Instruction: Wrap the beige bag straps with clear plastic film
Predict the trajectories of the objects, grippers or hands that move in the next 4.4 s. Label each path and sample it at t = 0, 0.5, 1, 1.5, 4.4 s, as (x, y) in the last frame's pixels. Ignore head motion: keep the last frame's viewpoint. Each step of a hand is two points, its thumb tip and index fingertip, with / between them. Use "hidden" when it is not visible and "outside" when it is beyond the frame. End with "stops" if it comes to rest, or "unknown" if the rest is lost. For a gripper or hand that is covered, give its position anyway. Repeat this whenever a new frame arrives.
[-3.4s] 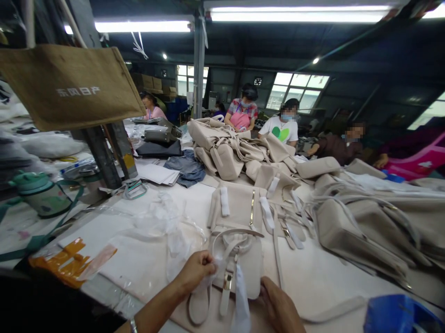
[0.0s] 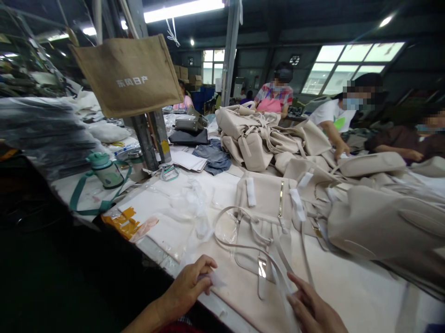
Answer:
clear plastic film sleeve: (216, 278) (210, 281) (206, 274) (208, 277) (212, 247)
left hand: (210, 280)/(216, 271) (206, 281)/(211, 280) (203, 281)/(208, 269) (208, 282)/(213, 269) (212, 247)/(213, 248)
right hand: (290, 296)/(287, 276) (260, 274)/(256, 269) (262, 251)/(259, 248) (261, 253)/(257, 251) (299, 267)/(292, 269)

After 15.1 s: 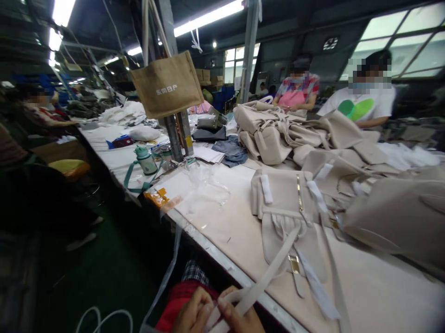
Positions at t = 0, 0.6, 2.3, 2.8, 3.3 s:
beige backpack with straps: (286, 220) (288, 222) (292, 220) (295, 219) (297, 218)
clear plastic film sleeve: (213, 318) (207, 322) (227, 285) (229, 282) (231, 279)
left hand: (212, 302)/(211, 311) (207, 293)/(212, 282) (223, 286)/(224, 293) unknown
right hand: (225, 301)/(222, 306) (232, 293)/(232, 305) (242, 282)/(236, 269) unknown

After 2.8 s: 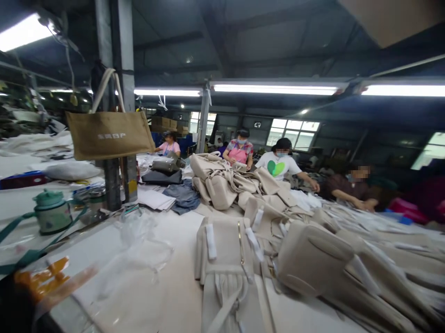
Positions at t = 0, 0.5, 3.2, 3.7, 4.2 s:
beige backpack with straps: (223, 283) (225, 282) hidden hidden (225, 266)
clear plastic film sleeve: outside outside hidden hidden (198, 311)

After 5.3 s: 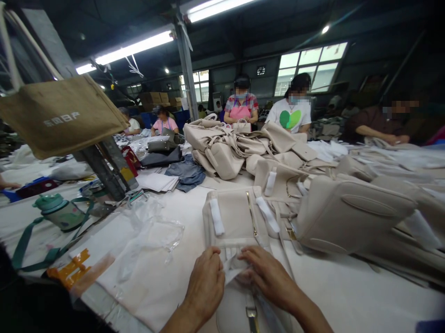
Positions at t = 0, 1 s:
clear plastic film sleeve: (233, 266) (238, 277)
left hand: (218, 271)/(225, 271) (228, 280)/(228, 263)
right hand: (248, 268)/(237, 260) (261, 260)/(256, 263)

